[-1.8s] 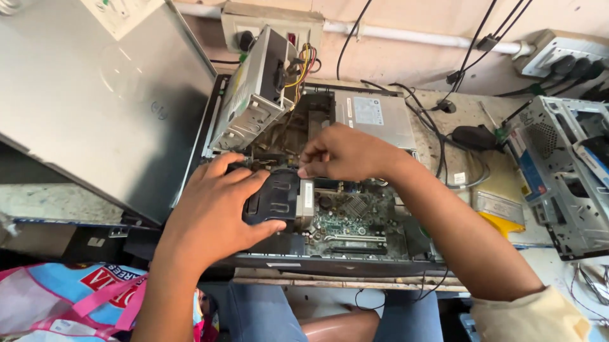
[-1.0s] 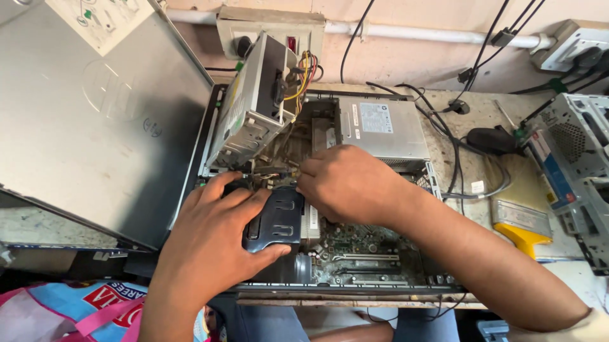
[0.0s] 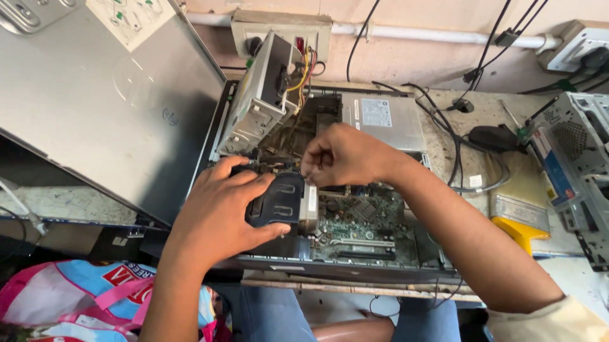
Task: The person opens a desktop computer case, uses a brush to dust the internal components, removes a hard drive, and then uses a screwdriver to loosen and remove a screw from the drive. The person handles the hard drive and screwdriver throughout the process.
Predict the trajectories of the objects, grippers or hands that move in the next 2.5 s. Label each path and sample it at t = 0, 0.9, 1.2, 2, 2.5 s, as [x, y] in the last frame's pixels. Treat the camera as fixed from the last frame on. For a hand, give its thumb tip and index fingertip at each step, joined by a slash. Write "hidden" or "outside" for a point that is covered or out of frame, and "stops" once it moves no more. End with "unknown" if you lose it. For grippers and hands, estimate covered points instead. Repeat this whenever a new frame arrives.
left hand: [282, 233]/[270, 176] [285, 237]/[283, 168] [287, 239]/[284, 165] [287, 244]/[288, 166] [288, 244]/[286, 168]
right hand: [313, 186]/[309, 176] [311, 179]/[304, 174] [309, 177]/[303, 171] [308, 180]/[297, 170] [310, 184]/[305, 171]

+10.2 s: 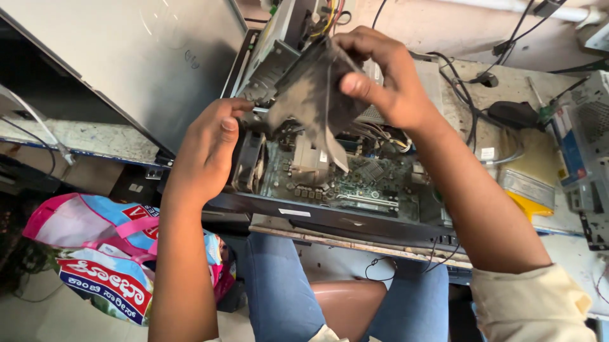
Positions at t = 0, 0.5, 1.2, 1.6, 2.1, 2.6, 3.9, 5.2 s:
black plastic fan shroud: [316, 97] [492, 66] [513, 108] [516, 100] stops
yellow-handled paintbrush: [526, 193] [526, 193] [526, 193] [526, 193] [549, 184] outside [522, 202] [546, 233]
blue and white blister pack: [567, 147] [567, 147] [567, 147] [567, 147] [567, 147] hidden hidden [593, 171]
left hand: [228, 118]/[245, 106] [251, 125]/[243, 110] [245, 123]/[244, 112] [249, 120]/[246, 109] [225, 105]/[234, 106] [230, 94]/[232, 96] unknown
right hand: [346, 88]/[333, 51] [521, 63]/[538, 22] [520, 106]/[543, 77] [559, 228]/[529, 176] [565, 230]/[557, 206] outside [518, 248]/[505, 215] [586, 202]/outside

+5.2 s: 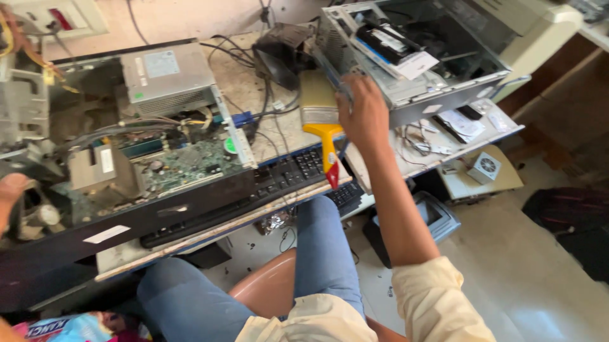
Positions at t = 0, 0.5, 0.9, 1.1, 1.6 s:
blue and white blister pack: [333, 78] [316, 99] [310, 106] stops
right hand: [338, 100]/[341, 83] [320, 126]/[320, 119] [314, 79]/[319, 77] [318, 63]/[321, 61] [320, 63]/[328, 56]

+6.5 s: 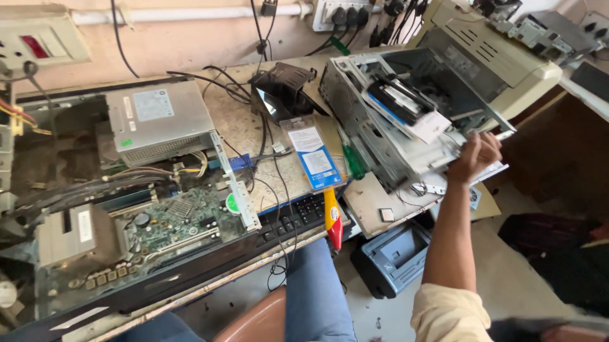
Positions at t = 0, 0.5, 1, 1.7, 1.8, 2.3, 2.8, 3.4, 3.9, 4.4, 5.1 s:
empty metal computer chassis with loose parts on top: [414, 112] [448, 152] [444, 155] [433, 165] [434, 164] [420, 142] [416, 128] [408, 106] stops
long green-handled screwdriver: [343, 48] [343, 48] [343, 48] [337, 61] [336, 61] [378, 17] [138, 158] [128, 174] [50, 155] [40, 179] [58, 163]
right hand: [473, 134]/[466, 151] [526, 174]/[512, 186] [517, 175]/[509, 188] [505, 166]/[494, 182] [503, 166]/[492, 180] [488, 159]/[483, 168] unknown

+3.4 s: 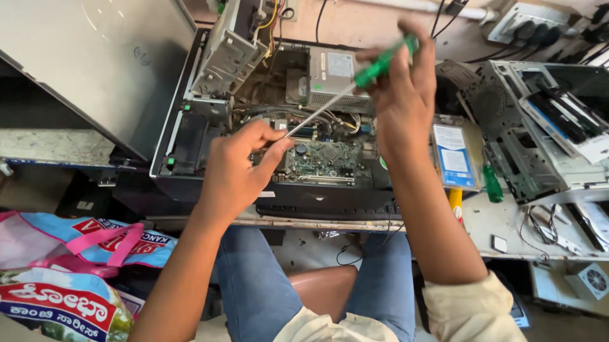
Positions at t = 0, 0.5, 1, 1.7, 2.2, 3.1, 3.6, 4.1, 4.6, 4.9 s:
long green-handled screwdriver: [350, 88] [306, 60] [293, 75] [299, 70] [298, 77] [303, 89] [305, 81] [304, 85] [305, 82] [303, 80]
left hand: [282, 143]/[278, 137] [297, 111]/[294, 96] [292, 115]/[290, 106] [293, 110]/[294, 104] [297, 107]/[299, 103] [290, 73]/[299, 51] [308, 82]/[304, 70] [309, 83]/[302, 79] [305, 85]/[295, 80] [305, 75]/[312, 63]
right hand: [401, 53]/[398, 30] [303, 33]/outside [284, 56]/[291, 16] [272, 63]/[306, 27] [278, 56]/[302, 24] [300, 37]/[297, 25] [295, 39]/[299, 29] [294, 44]/[293, 23] [295, 41]/[296, 24] [308, 34]/[297, 19]

